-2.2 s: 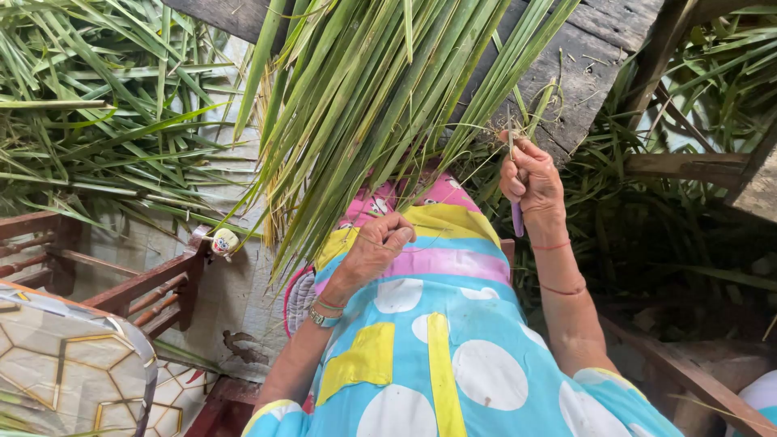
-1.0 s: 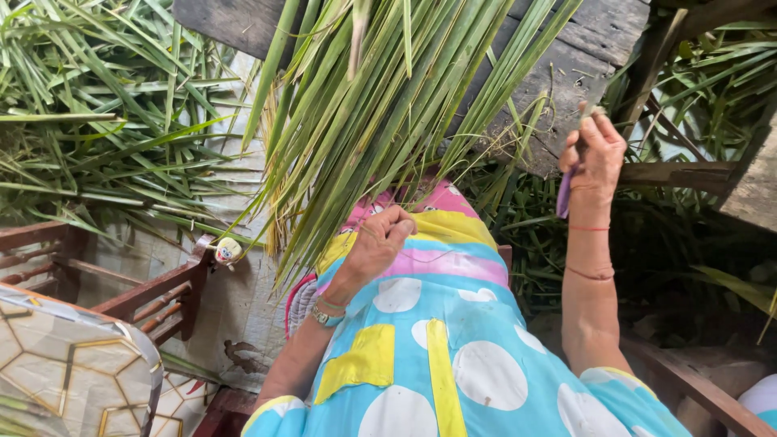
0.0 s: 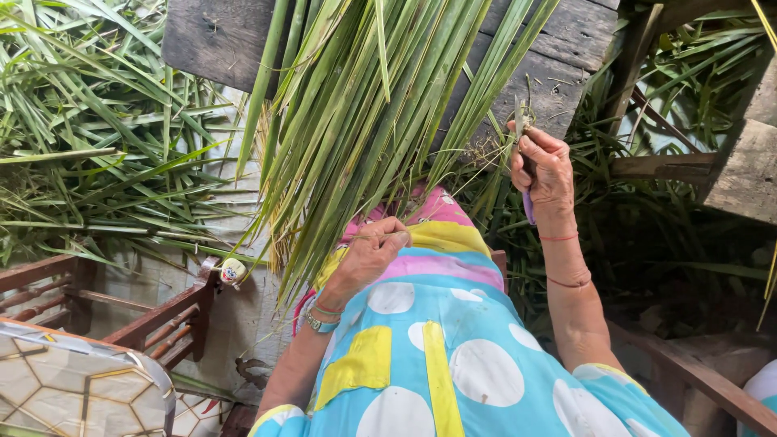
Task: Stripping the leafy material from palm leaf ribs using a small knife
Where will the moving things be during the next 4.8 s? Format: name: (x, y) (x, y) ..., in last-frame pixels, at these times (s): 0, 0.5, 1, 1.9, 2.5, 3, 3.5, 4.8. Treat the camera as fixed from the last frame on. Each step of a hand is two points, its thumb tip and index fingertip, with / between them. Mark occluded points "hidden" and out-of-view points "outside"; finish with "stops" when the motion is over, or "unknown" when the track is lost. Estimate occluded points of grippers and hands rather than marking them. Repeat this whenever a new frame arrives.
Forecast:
small knife with purple handle: (523, 164) (481, 203) (567, 171) (457, 203) (448, 218) (458, 211) (497, 198) (459, 209)
thin palm leaf rib: (407, 223) (420, 192) (405, 198) (368, 202) (420, 209) stops
left hand: (408, 233)/(412, 244) (442, 203)/(446, 211) (397, 205)/(397, 211) (403, 224)/(402, 213) (433, 209)/(438, 216) (428, 220)/(436, 226) (421, 217)/(429, 223) (424, 213)/(430, 224)
right hand: (519, 138)/(512, 123) (472, 185)/(464, 160) (590, 114)/(577, 104) (454, 179)/(441, 176) (441, 207)/(432, 200) (453, 203)/(446, 197) (485, 170)/(481, 178) (451, 199)/(443, 191)

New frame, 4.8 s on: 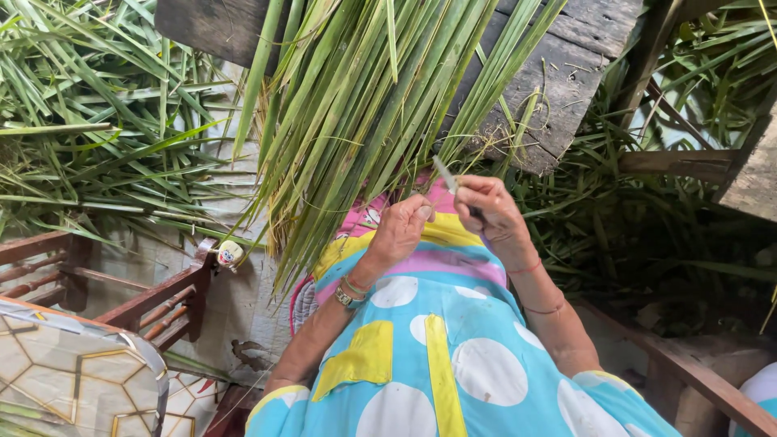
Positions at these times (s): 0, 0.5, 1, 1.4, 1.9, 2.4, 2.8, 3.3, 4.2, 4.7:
small knife with purple handle: (465, 202) (482, 191) (475, 201) (506, 191) (452, 212) (491, 192) (531, 179) (457, 207) (500, 186) (493, 187)
thin palm leaf rib: (422, 204) (419, 203) (421, 210) (425, 213) (431, 199) (425, 212) (418, 213) (422, 201) (371, 195) (421, 76)
left hand: (429, 204)/(434, 216) (424, 205)/(429, 214) (423, 213)/(425, 219) (428, 216)/(428, 222) (431, 201)/(432, 208) (427, 213)/(428, 222) (420, 217)/(421, 227) (429, 209)/(429, 216) (368, 200)/(371, 196) (406, 168)/(402, 152)
right hand: (457, 191)/(449, 183) (479, 180)/(473, 168) (466, 183)/(457, 176) (510, 147)/(496, 140) (445, 200)/(438, 192) (486, 169)/(474, 160) (539, 139)/(531, 132) (454, 200)/(444, 194) (494, 164)/(487, 156) (489, 171)/(478, 157)

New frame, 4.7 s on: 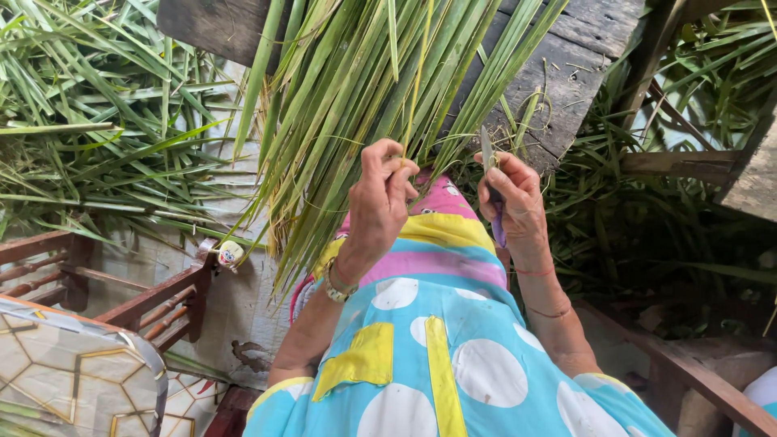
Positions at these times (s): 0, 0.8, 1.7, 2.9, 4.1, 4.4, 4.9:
small knife with purple handle: (492, 186) (457, 215) (537, 174) (517, 181) (498, 187) (518, 175) (451, 212)
thin palm leaf rib: (419, 73) (565, 122) (561, 122) (545, 125) (525, 127) (529, 127) (533, 117)
left hand: (404, 166)/(401, 150) (437, 207)/(437, 208) (396, 219)/(395, 224) (403, 222)/(403, 225) (404, 221)/(403, 225) (401, 219)/(400, 221) (426, 207)/(422, 213)
right hand: (488, 170)/(478, 156) (449, 200)/(442, 190) (543, 136)/(532, 125) (520, 151)/(510, 138) (497, 159)/(486, 146) (521, 140)/(511, 129) (445, 203)/(437, 192)

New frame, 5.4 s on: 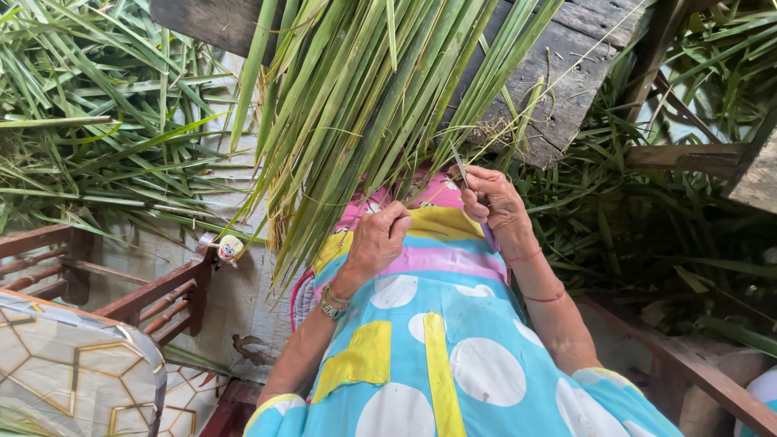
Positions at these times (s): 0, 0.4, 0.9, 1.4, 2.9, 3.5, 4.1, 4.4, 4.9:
small knife with purple handle: (474, 197) (492, 185) (497, 176) (476, 194) (492, 184) (483, 190) (496, 183) (529, 166) (451, 212)
thin palm leaf rib: (522, 115) (513, 130) (510, 131) (528, 118) (514, 121) (521, 125) (510, 132) (520, 139) (521, 123)
left hand: (409, 219)/(407, 224) (384, 234)/(384, 240) (397, 228)/(398, 234) (417, 208)/(417, 218) (400, 221)/(403, 225) (399, 216)/(401, 221) (400, 226)/(404, 236) (384, 236)/(390, 246) (426, 205)/(431, 216)
right hand: (467, 181)/(458, 169) (485, 160)/(480, 149) (496, 150)/(490, 138) (472, 178)/(462, 166) (487, 158)/(481, 144) (477, 173)/(471, 165) (491, 161)/(482, 148) (533, 130)/(521, 116) (442, 202)/(439, 202)

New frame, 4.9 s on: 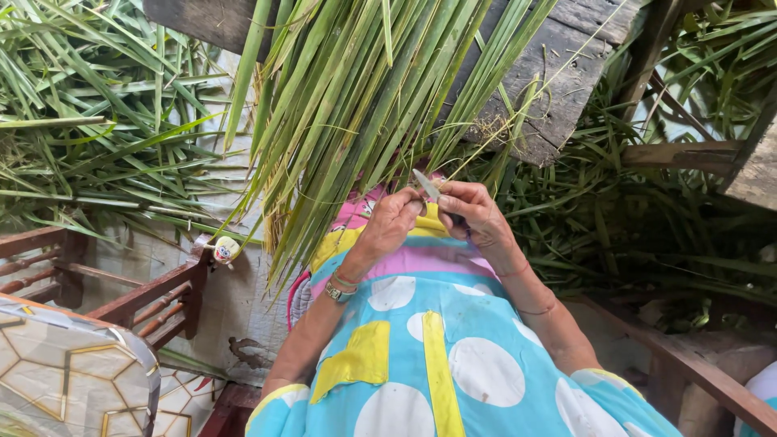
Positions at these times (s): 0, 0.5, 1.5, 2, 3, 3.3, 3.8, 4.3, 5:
small knife with purple handle: (447, 209) (461, 197) (442, 213) (484, 183) (580, 150) (537, 162) (523, 164) (520, 166) (506, 172)
thin palm leaf rib: (516, 119) (505, 112) (513, 116) (500, 120) (154, 134) (133, 161) (222, 146) (226, 148) (228, 151)
left hand: (422, 202)/(427, 213) (411, 212)/(418, 225) (410, 215)/(419, 220) (393, 230)/(400, 242) (178, 217)/(196, 219) (184, 221)/(191, 214) (232, 210)/(236, 208) (224, 207)/(229, 199) (215, 195)/(216, 192)
right hand: (438, 199)/(435, 199) (454, 185)/(444, 179) (433, 205)/(430, 203) (477, 163)/(464, 150) (601, 104)/(597, 93) (542, 128)/(532, 118) (521, 135)/(513, 127) (515, 129)/(511, 131) (502, 141)/(493, 135)

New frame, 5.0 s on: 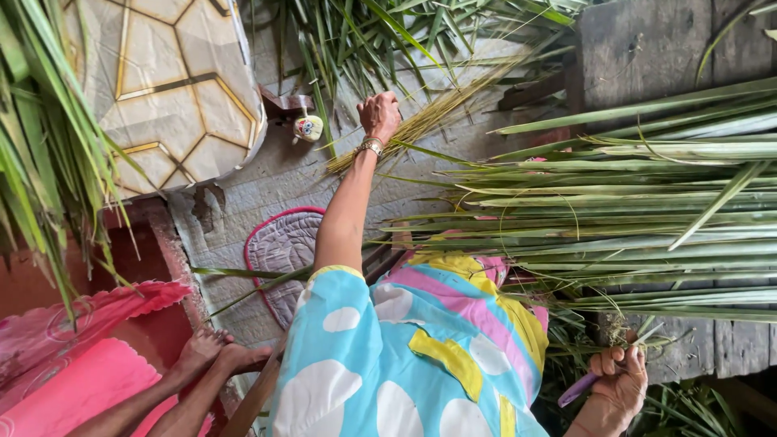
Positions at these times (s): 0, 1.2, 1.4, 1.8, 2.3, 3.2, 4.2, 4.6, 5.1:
small knife with purple handle: (609, 364) (576, 338) (581, 347) (579, 354) (575, 356) (578, 359) (578, 357) (621, 379) (710, 394)
long green palm leaf: hidden (763, 309) (763, 309) (763, 309) (763, 309) (756, 314) (753, 315) (760, 328) outside
left hand: (393, 108)/(397, 108) (541, 230)/(544, 226) (543, 290)/(546, 283) (585, 313)/(573, 298) (579, 304)/(568, 296) (586, 301)/(579, 299) (597, 307)/(596, 303) (606, 344)/(603, 344) outside
right hand: (636, 350)/(629, 336) (598, 318)/(595, 309) (604, 328)/(602, 318) (603, 336)/(600, 326) (599, 339)/(598, 333) (600, 342)/(599, 340) (602, 340)/(601, 337) (650, 360)/(652, 356) (713, 373)/(731, 387)

